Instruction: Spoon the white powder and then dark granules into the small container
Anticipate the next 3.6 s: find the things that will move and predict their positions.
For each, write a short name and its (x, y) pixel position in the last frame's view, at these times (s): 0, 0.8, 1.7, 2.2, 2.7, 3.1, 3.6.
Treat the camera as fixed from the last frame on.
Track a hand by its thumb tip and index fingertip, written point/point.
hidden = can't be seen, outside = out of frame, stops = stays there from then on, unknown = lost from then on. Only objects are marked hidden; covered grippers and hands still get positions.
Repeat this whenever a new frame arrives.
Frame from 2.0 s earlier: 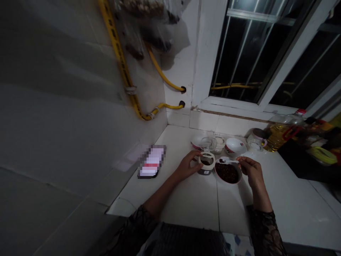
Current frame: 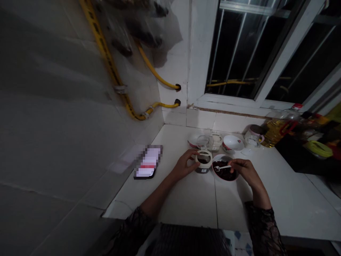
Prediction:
small white plastic spoon: (224, 167) (222, 157) (233, 161) (230, 165) (229, 165) (226, 167) (229, 165)
right hand: (230, 163)/(228, 165) (231, 154)/(228, 157) (242, 158)/(239, 158) (238, 160)/(234, 161) (237, 161)/(235, 162) (232, 161)/(229, 163) (236, 161)/(234, 162)

